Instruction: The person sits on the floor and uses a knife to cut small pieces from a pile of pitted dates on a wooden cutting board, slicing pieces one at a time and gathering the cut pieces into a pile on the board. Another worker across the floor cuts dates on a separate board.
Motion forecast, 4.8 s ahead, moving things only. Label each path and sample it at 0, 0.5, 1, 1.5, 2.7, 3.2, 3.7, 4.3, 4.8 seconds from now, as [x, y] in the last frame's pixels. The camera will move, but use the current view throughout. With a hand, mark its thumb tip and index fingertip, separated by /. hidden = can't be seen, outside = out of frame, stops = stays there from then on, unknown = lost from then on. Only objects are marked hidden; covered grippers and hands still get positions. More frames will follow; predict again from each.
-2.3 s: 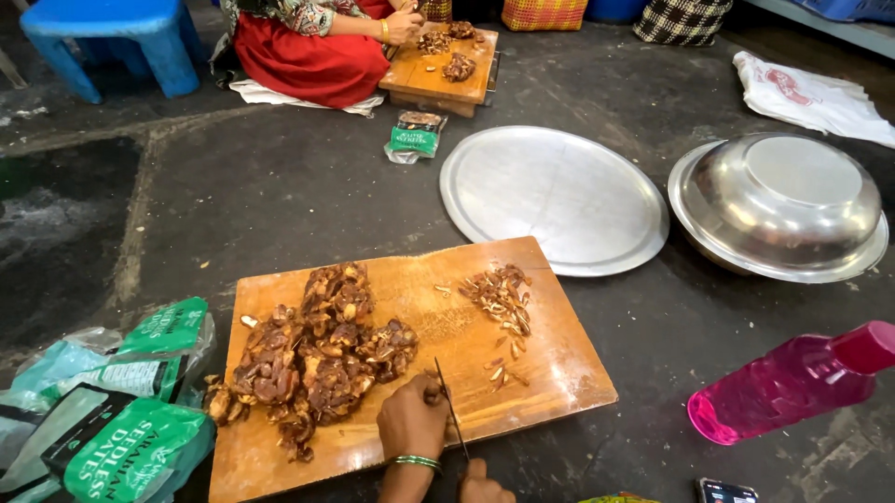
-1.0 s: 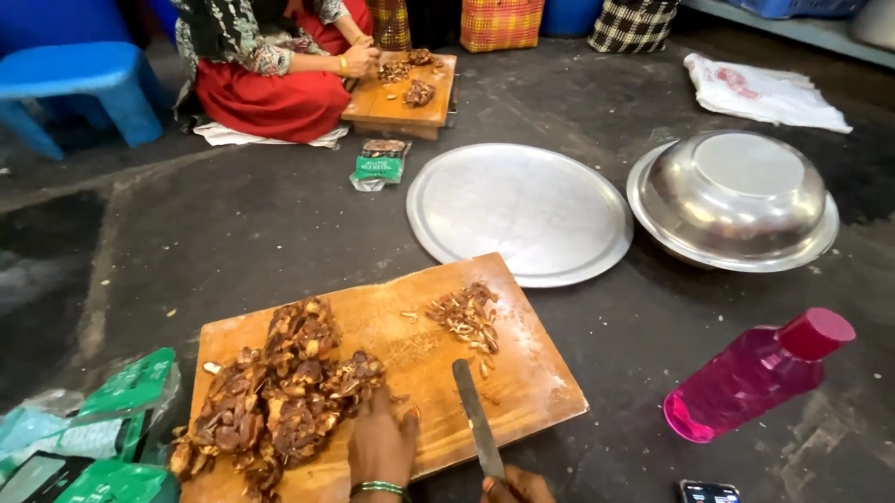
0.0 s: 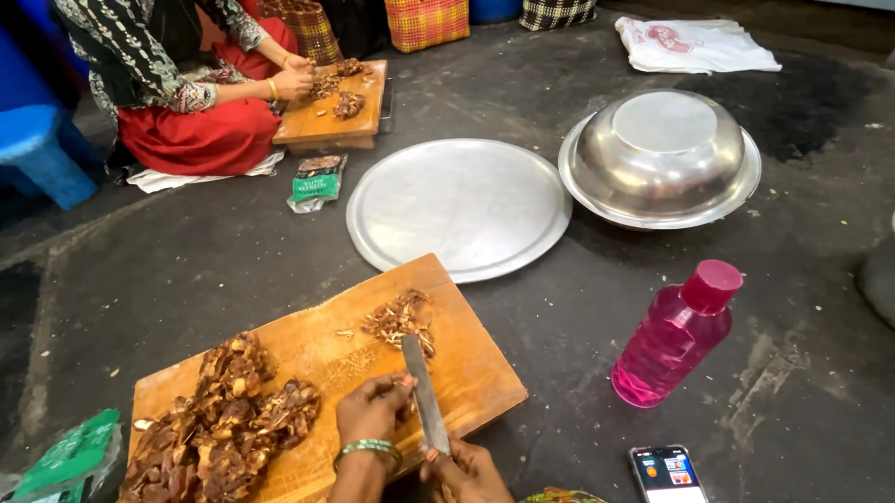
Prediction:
kitchen knife: [428, 407] [458, 412] [419, 424] [412, 435] [379, 461] [387, 465] [388, 454] [376, 444] [373, 448]
small pale date piece: hidden hidden [348, 482] [359, 433] [383, 459] [382, 460] [384, 456] hidden hidden
left hand: [411, 381]/[407, 376] [342, 407]/[336, 386] [351, 493]/[338, 473] [341, 433]/[356, 423] [371, 460]/[388, 449] [373, 458]/[382, 442] [375, 457]/[382, 446] [372, 461]/[376, 447] [372, 450]/[374, 451]
right hand: [431, 453]/[428, 468] [444, 456]/[451, 463] [424, 477]/[429, 458] [431, 475]/[428, 457] [416, 490]/[425, 478] [415, 493]/[420, 483] [414, 490]/[419, 480] [386, 498]/[385, 472] outside/[369, 501]

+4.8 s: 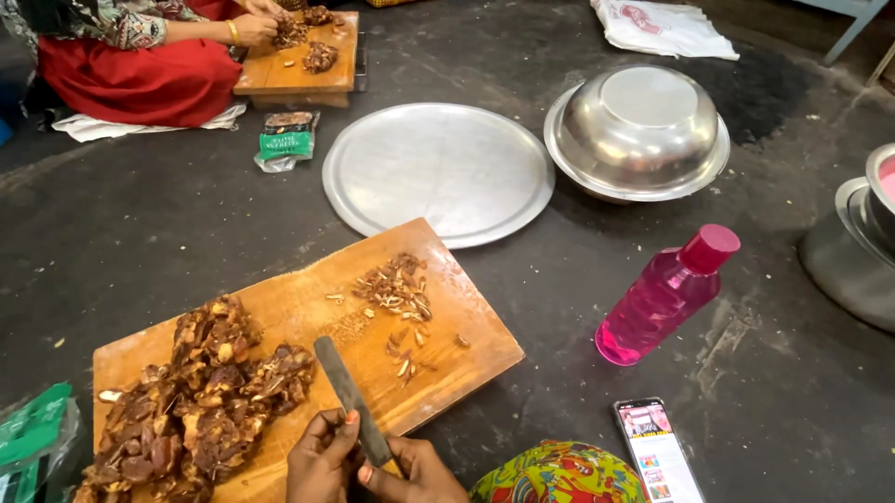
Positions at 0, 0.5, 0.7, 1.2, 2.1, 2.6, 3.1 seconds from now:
kitchen knife: [358, 414] [389, 412] [386, 414] [397, 407] [393, 428] [388, 422] [387, 422]
left hand: [352, 417]/[354, 417] [334, 418]/[332, 418] [348, 421]/[345, 420] [358, 422]/[350, 415] [350, 422]/[350, 399] [347, 423]/[344, 408] [349, 420]/[344, 416]
right hand: [362, 473]/[355, 464] [390, 459]/[399, 445] [393, 464]/[402, 449] [405, 464]/[417, 445] [408, 484]/[422, 468] stops

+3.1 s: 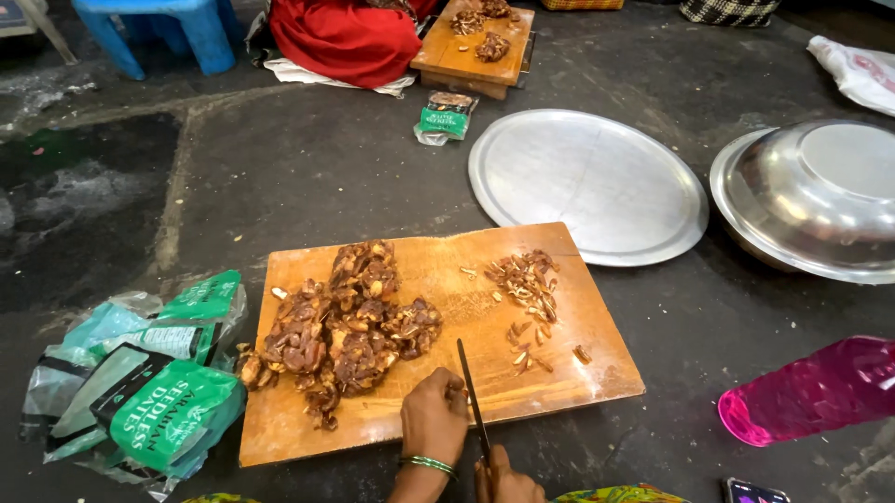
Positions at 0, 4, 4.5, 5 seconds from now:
left hand: [459, 393]/[457, 387] [452, 377]/[448, 369] stops

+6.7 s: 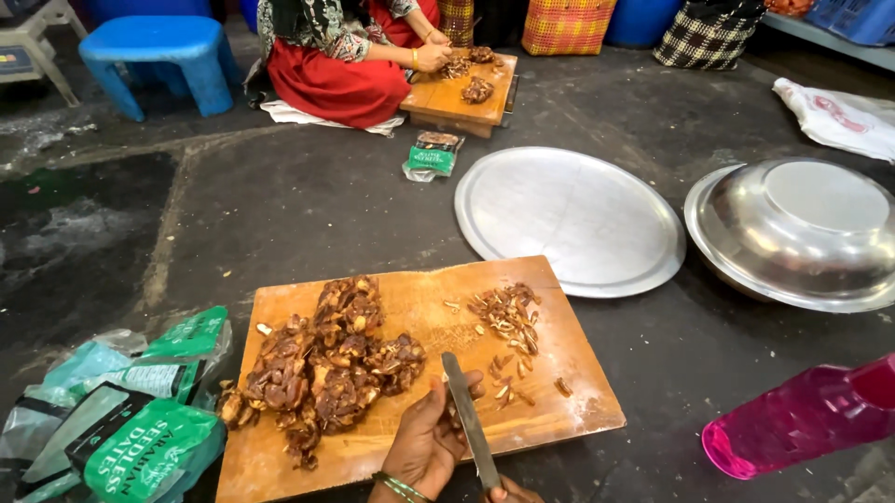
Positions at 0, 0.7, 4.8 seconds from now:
kitchen knife: [473, 426] [551, 412] [461, 431]
left hand: [438, 381]/[470, 380] [477, 348]/[483, 360] [456, 427]/[465, 428]
right hand: [490, 486]/[483, 480] [529, 457]/[522, 462] [484, 467]/[485, 474]

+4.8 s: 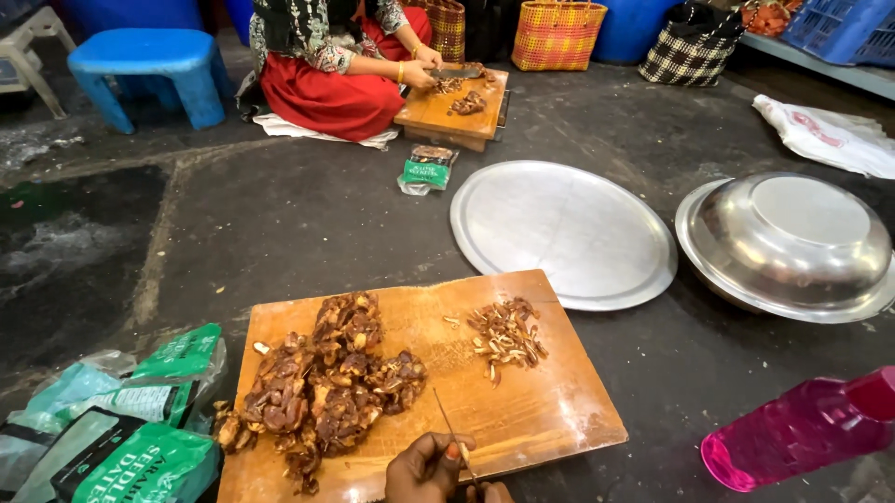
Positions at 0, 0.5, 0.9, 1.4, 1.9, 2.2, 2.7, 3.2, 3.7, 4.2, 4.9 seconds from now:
kitchen knife: [457, 447] [460, 434] [464, 420] [469, 396] [517, 403] [530, 392] [554, 386] [509, 401] [492, 414] [487, 423] [480, 436]
small pale date piece: [464, 451] [474, 449] [478, 429] [483, 404] [485, 421] [490, 432] [481, 430] [476, 416] [477, 410] [478, 409] [473, 453]
left hand: [457, 444]/[465, 445] [465, 455]/[475, 454] [465, 434]/[472, 435] [463, 410]/[468, 400] [481, 423]/[485, 422] [491, 426]/[489, 430] [480, 433]/[478, 430] [465, 419]/[474, 413] [481, 419]/[482, 402] [477, 421]/[488, 397] [472, 455]/[490, 439]

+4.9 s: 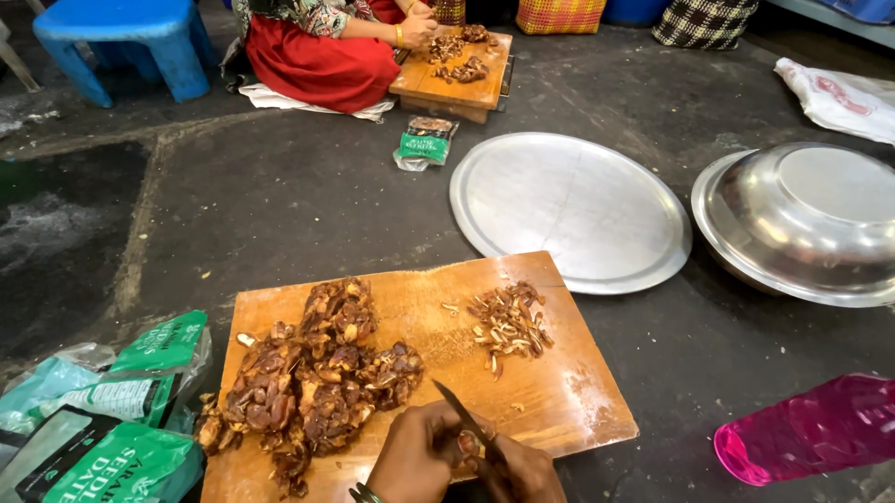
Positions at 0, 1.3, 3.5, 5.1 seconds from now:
kitchen knife: [475, 428] [625, 374] hidden hidden
small pale date piece: [467, 446] [487, 403] hidden hidden
left hand: [466, 448]/[485, 431] [480, 377]/[484, 380] [286, 421]/[251, 413] [196, 388]/[188, 391]
right hand: [476, 457]/[478, 434] [580, 395]/[583, 408] unknown

